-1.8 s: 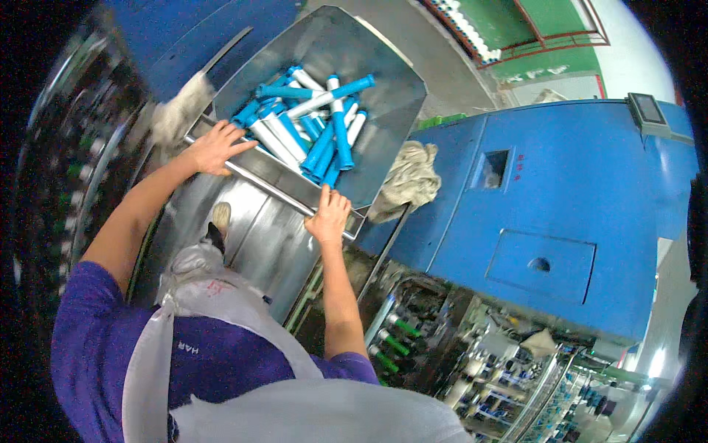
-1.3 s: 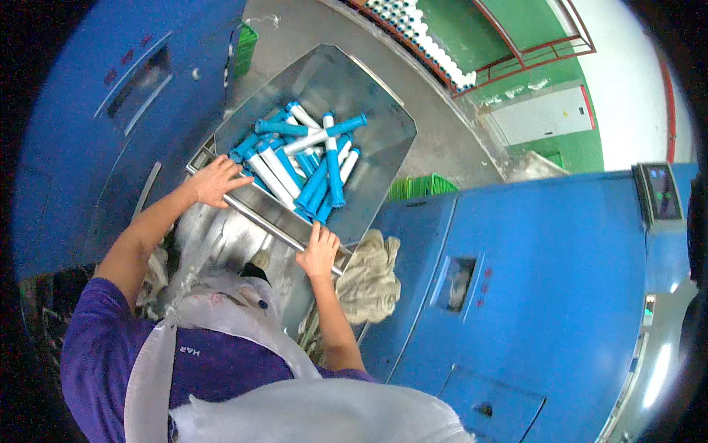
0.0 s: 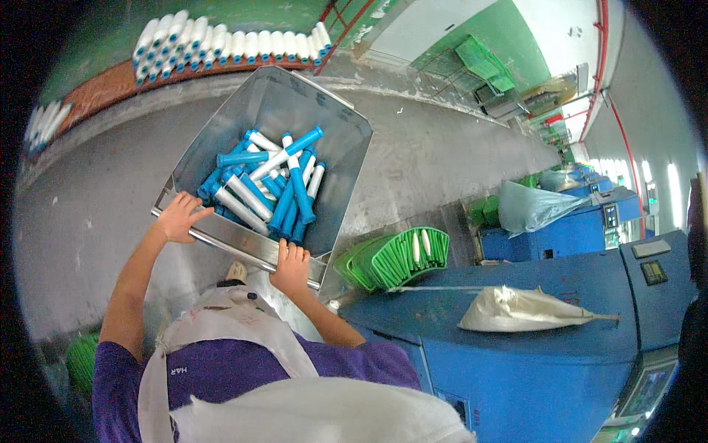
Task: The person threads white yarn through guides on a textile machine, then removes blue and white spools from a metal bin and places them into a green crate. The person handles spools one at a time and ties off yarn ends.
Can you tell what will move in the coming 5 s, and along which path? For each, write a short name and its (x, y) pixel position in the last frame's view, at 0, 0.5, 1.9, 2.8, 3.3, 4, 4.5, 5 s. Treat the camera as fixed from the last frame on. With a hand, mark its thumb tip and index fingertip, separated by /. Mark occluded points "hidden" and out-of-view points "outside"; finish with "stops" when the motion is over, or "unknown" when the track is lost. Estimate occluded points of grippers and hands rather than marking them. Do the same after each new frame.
metal bin cart: (271, 172) (256, 201) (227, 254) (271, 203) (277, 194) (283, 192) (297, 206) (297, 206)
empty blue tube: (288, 196) (288, 196) (288, 196) (288, 196) (288, 196) (288, 196) (288, 196) (268, 183)
left hand: (193, 242)/(210, 210) (177, 236)/(198, 213) (196, 255)/(209, 245) (256, 215)/(258, 203) (280, 209)/(275, 198) (284, 208)/(277, 201) (278, 181)/(277, 174) (280, 181)/(272, 179)
right hand: (277, 269)/(285, 240) (246, 283)/(258, 263) (252, 283)/(259, 269) (310, 210)/(304, 202) (323, 187)/(313, 180) (319, 188)/(312, 180) (295, 172)/(291, 159) (296, 166)/(297, 158)

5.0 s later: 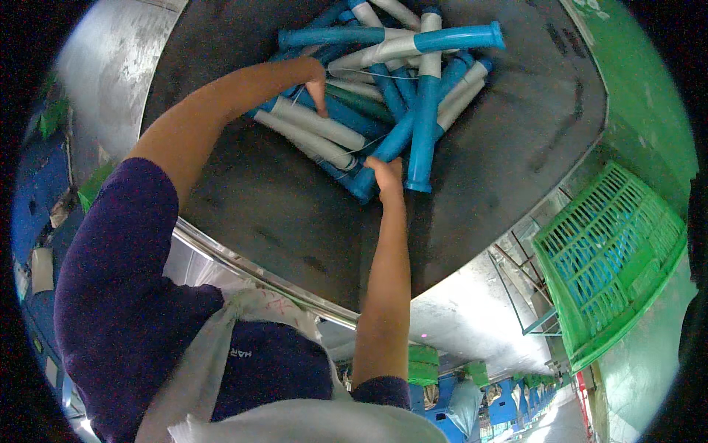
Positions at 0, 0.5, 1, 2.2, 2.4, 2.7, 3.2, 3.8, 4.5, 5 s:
empty blue tube: (404, 133) (426, 364) hidden hidden hidden hidden hidden hidden hidden hidden
bunch of empty blue tubes: (337, 111) (299, 134) (469, 427) hidden hidden hidden hidden hidden hidden hidden
empty dark green tube: (363, 106) (363, 106) (363, 106) (363, 106) (296, 161) (294, 160) (286, 251) (355, 321) (613, 382) hidden
empty blue tube: hidden hidden hidden (174, 136) (179, 135) (192, 131) (206, 152) (218, 343) hidden hidden
left hand: (321, 119)/(312, 91) (282, 157)/(275, 147) outside/(325, 405) (180, 201)/(162, 171) (185, 201)/(164, 182) (202, 180)/(179, 128) (218, 175)/(212, 115) (228, 383)/(240, 299) unknown
right hand: (366, 156)/(380, 151) (385, 287)/(378, 264) (443, 396)/(468, 373) (216, 184)/(241, 159) (212, 181)/(239, 163) (222, 174)/(245, 159) (255, 283)/(260, 268) outside/(380, 426) outside (340, 375)/(351, 346)

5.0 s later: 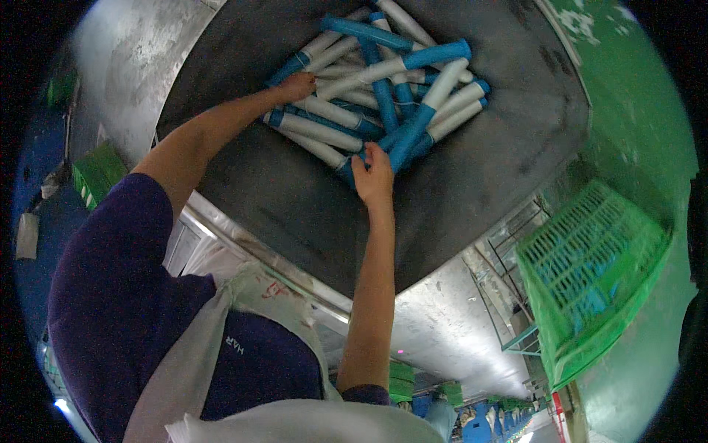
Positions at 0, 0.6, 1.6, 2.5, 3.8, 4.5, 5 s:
empty blue tube: (381, 89) (375, 106) (442, 179) (437, 349) hidden hidden hidden
empty blue tube: hidden (331, 131) (332, 135) (427, 313) hidden hidden hidden
blue spool with white yarn: (426, 111) (426, 111) (426, 111) (426, 111) (411, 117) (360, 308) (417, 405)
blue spool with white yarn: (398, 64) (394, 66) (362, 39) stops
left hand: (316, 87)/(318, 80) (331, 115)/(323, 102) (309, 150)/(309, 130) (334, 356)/(357, 283) (389, 128)/(407, 134) outside/(582, 350) (425, 404)/(429, 383)
right hand: (358, 160)/(372, 146) (368, 139)/(385, 131) (442, 219)/(423, 189) (431, 348)/(436, 268) (301, 388)/(301, 381) (388, 389)/(377, 383) (405, 403)/(414, 401)

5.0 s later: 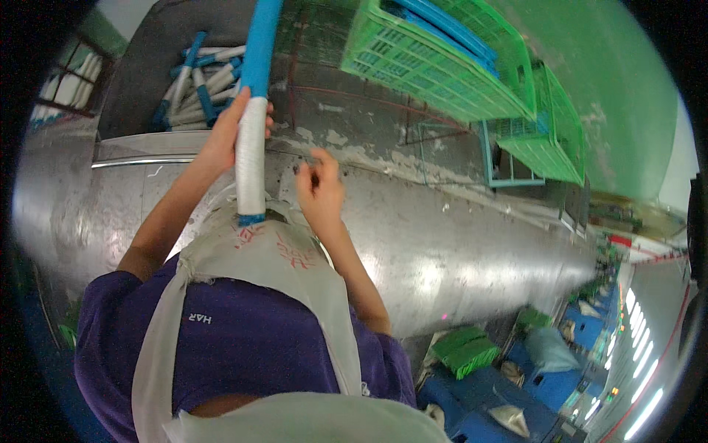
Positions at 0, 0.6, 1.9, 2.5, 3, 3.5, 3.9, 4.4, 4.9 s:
blue spool with white yarn: (254, 105) (278, 106) (390, 194) (314, 144) (311, 166) (323, 170) (339, 194) (346, 208) (339, 225)
left hand: (247, 89)/(269, 104) (270, 84)/(284, 94) (319, 166)/(315, 139) (325, 82)/(306, 79) (331, 106)/(314, 97) (327, 108)/(311, 94) (327, 125)/(315, 109) (331, 137)/(329, 130) (303, 148)/(301, 155)
right hand: (303, 168)/(309, 159) (286, 135)/(282, 126) (404, 210)/(414, 199) (326, 201)/(335, 201) (327, 210)/(323, 215) (319, 225)/(323, 222) (318, 242)/(325, 236) (326, 253)/(316, 250) (322, 273)/(337, 269)

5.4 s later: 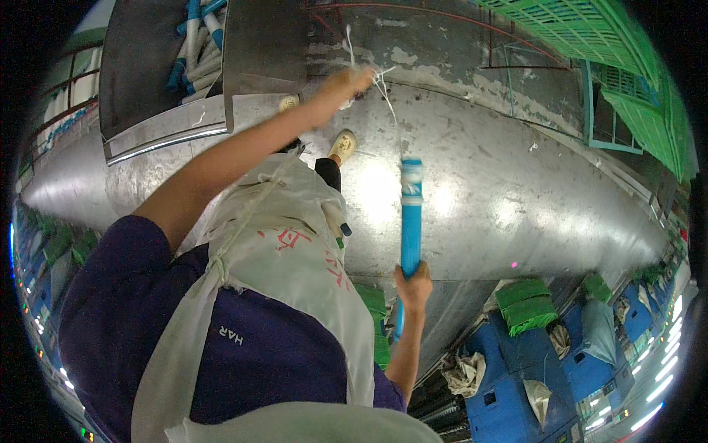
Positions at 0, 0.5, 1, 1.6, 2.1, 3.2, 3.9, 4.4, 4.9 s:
blue spool with white yarn: (410, 244) (377, 200) (413, 238) hidden hidden hidden hidden hidden hidden
blue spool with white yarn: hidden hidden hidden (256, 28) (267, 35) outside (332, 42) (220, 18) (516, 156)
left hand: (370, 79)/(366, 81) (379, 105)/(361, 86) (355, 117)/(356, 87) (239, 39)/(247, 30) (256, 48)/(269, 40) unknown
right hand: (397, 266)/(412, 266) (366, 236)/(378, 228) (397, 255)/(409, 253) unknown

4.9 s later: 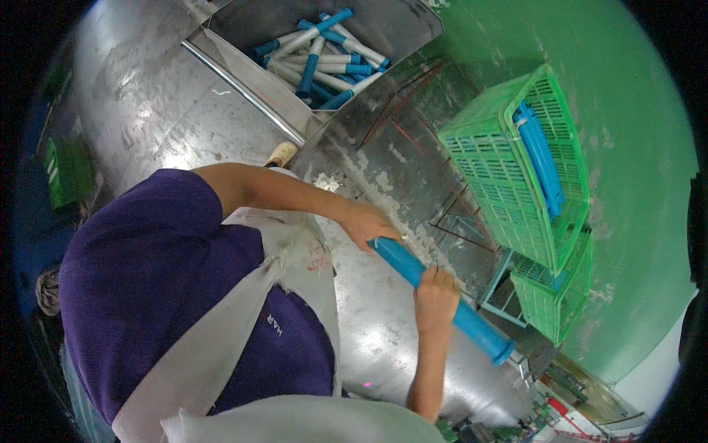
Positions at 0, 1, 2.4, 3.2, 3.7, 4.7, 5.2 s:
blue spool with white yarn: (431, 288) (401, 199) (546, 192) stops
blue spool with white yarn: (313, 32) (313, 32) outside (360, 178) (440, 192) (384, 231) (368, 136)
left hand: (366, 251)/(397, 237) (407, 59)/(405, 49) outside (366, 179)/(365, 172) (388, 212)/(407, 184) (440, 167)/(431, 137) (408, 78)/(400, 57)
right hand: (429, 285)/(434, 278) (377, 170)/(392, 173) (411, 99)/(417, 89) (331, 233)/(335, 222) (403, 250)/(415, 232) (360, 256)/(368, 250) (356, 183)/(349, 185)

